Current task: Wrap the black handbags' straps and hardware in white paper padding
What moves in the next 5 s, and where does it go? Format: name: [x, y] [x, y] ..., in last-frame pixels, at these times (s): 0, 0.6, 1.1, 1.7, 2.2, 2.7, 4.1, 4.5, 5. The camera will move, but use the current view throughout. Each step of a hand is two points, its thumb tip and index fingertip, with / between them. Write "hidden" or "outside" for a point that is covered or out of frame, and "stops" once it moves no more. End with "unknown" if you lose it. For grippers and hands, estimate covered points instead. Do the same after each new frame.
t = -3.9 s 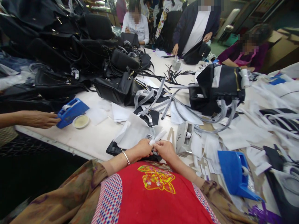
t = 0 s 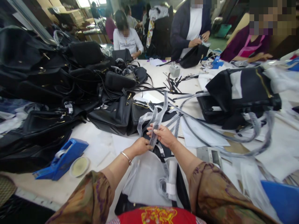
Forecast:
wrapped black bag strap: [158, 123] [175, 106] [167, 116] [152, 138] [149, 146] [131, 149] [137, 160] [136, 154] [136, 158]
left hand: [153, 148]/[148, 151] [151, 148]/[147, 150] [144, 129]/[146, 135] [120, 207]/[119, 196] [126, 222]/[126, 204] [76, 210]/[104, 158] [122, 182]/[122, 184] [117, 192]/[114, 195] [121, 192]/[118, 193]
right hand: [154, 130]/[152, 125] [236, 9]/[234, 9] [184, 108]/[175, 104] [166, 136]/[150, 131] [160, 146]/[145, 144] [140, 145]/[123, 138] [134, 162]/[124, 158] [139, 153]/[126, 151] [138, 158]/[128, 153]

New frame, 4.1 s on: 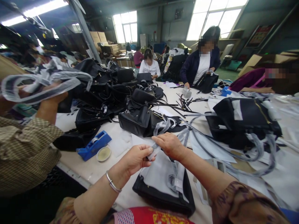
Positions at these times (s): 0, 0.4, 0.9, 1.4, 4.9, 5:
wrapped black bag strap: [154, 151] [154, 146] [156, 148] [152, 155] [167, 156] [170, 158]
left hand: [154, 148]/[153, 151] [151, 152]/[148, 155] [153, 153]/[151, 154] [155, 153]/[150, 161] [163, 183]/[165, 181] [164, 184]/[162, 188]
right hand: [159, 142]/[153, 138] [162, 138]/[154, 135] [161, 140]/[155, 137] [157, 145]/[152, 142] [165, 183]/[169, 184] unknown

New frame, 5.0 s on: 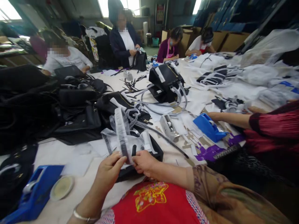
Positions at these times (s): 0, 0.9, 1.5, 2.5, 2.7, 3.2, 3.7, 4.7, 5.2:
wrapped black bag strap: [122, 137] [123, 139] [125, 134] [128, 136] [123, 139] [129, 141] [129, 143] [126, 146] [126, 143]
left hand: [125, 158]/[126, 163] [128, 160]/[126, 162] [126, 157]/[125, 158] [131, 158]/[129, 166] [128, 155]/[126, 162] [132, 162]/[130, 170] [131, 159]/[130, 165] [126, 149]/[125, 157] [128, 149]/[125, 156]

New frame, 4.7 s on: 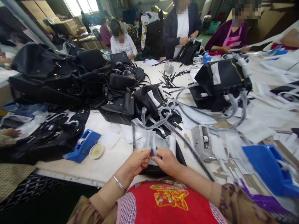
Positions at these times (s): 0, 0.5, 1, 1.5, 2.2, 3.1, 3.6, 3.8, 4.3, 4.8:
wrapped black bag strap: [153, 146] [153, 142] [154, 138] [151, 141] [153, 143] [154, 142] [154, 145] [153, 149] [152, 165] [163, 173]
left hand: [153, 151]/[149, 157] [154, 150]/[150, 155] [155, 141]/[151, 146] [143, 149]/[140, 152] [154, 147]/[149, 147] [157, 149]/[153, 151] [158, 153]/[152, 155] [156, 155]/[148, 160] [155, 174]/[146, 177] [168, 182]/[157, 185]
right hand: [153, 157]/[159, 161] [154, 143]/[159, 147] [154, 135]/[157, 141] [151, 139]/[157, 142] [153, 144]/[156, 146] [153, 143]/[155, 146] [153, 149]/[155, 153] [165, 176]/[166, 165] [197, 189]/[193, 186] [232, 181]/[228, 180]

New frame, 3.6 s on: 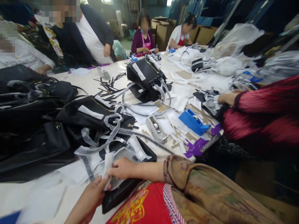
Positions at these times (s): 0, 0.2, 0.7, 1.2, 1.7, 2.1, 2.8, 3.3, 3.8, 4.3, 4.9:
wrapped black bag strap: [108, 169] [108, 175] [112, 194] [124, 194] [118, 197] [112, 197] [112, 194] [113, 197] [111, 201] [111, 213] [113, 204]
brown cardboard strip: hidden hidden hidden [180, 141] [138, 185] [127, 187] [117, 198] [120, 199] hidden hidden [111, 199]
left hand: [113, 175]/[111, 181] [113, 180]/[108, 190] [118, 204]/[111, 214] [131, 201]/[124, 212] [121, 207]/[121, 215] [114, 203]/[118, 208] [114, 203]/[120, 210] [111, 207]/[116, 207] [115, 206]/[120, 209] [117, 210]/[121, 210] [121, 202]/[125, 206]
right hand: [107, 175]/[114, 176] [131, 192]/[130, 179] [160, 179]/[158, 178] [181, 148]/[180, 148] [145, 179]/[148, 172] [130, 184]/[132, 176] [114, 195]/[120, 189] [118, 200]/[121, 193] [120, 208]/[117, 209] [116, 211]/[119, 209] [111, 200]/[106, 208]

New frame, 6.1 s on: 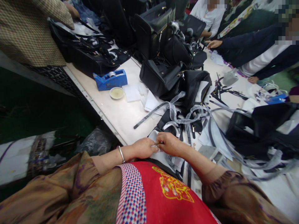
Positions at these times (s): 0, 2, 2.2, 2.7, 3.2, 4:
wrapped black bag strap: [156, 144] [171, 146] [170, 146] [169, 146] [163, 146] [164, 143]
left hand: [159, 150]/[154, 154] [167, 151]/[156, 152] [167, 150]/[156, 152] [164, 149]/[157, 154] [160, 148]/[156, 152] [162, 146]/[156, 150]

